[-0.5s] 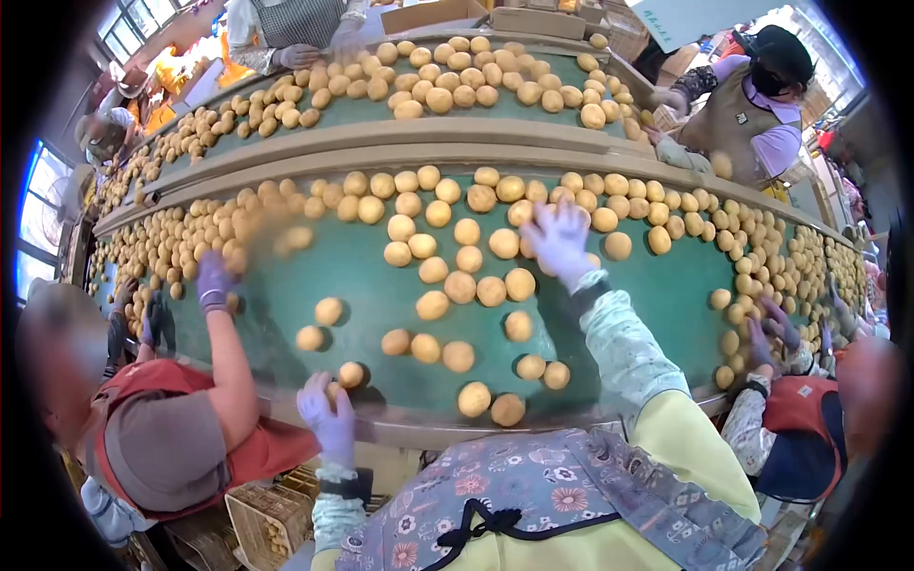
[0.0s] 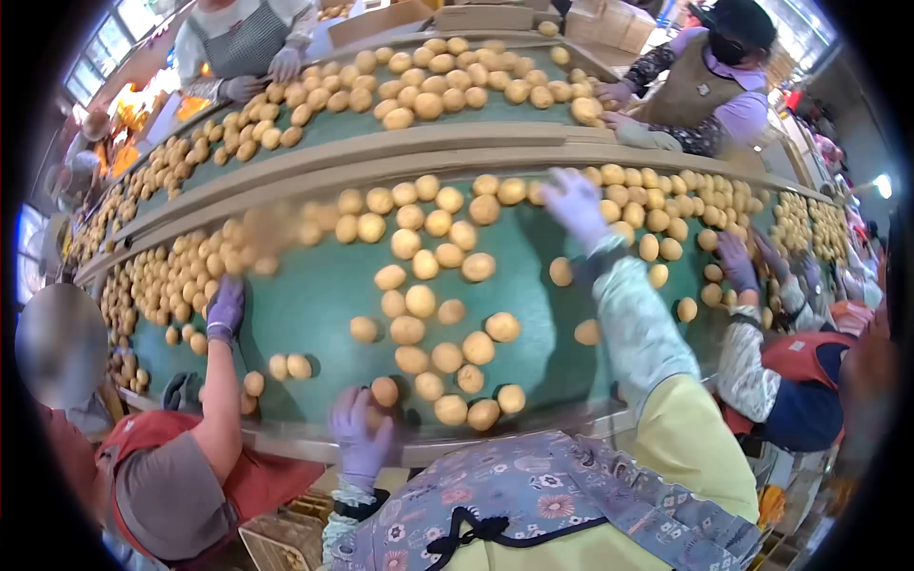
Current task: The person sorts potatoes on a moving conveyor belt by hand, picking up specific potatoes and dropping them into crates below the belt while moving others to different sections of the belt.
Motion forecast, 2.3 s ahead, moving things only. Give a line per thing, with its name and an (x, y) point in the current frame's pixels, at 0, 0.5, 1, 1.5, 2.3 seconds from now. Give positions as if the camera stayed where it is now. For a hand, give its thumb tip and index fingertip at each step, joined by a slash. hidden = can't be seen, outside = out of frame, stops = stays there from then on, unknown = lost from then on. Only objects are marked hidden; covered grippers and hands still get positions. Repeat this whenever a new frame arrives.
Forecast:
small brownish potato: (371, 418) (294, 414) (294, 414) (294, 414) hidden
brown oval potato: hidden hidden (286, 368) (259, 372) hidden
yellow potato: (540, 193) (398, 197) hidden hidden hidden
left hand: (393, 416)/(370, 385) (359, 394)/(357, 361) (307, 394)/(288, 360) (259, 381)/(262, 349) (173, 358)/(169, 344)
right hand: (541, 186)/(547, 178) (404, 324)/(392, 293) (374, 390)/(364, 354) (323, 413)/(323, 373) (230, 354)/(229, 339)

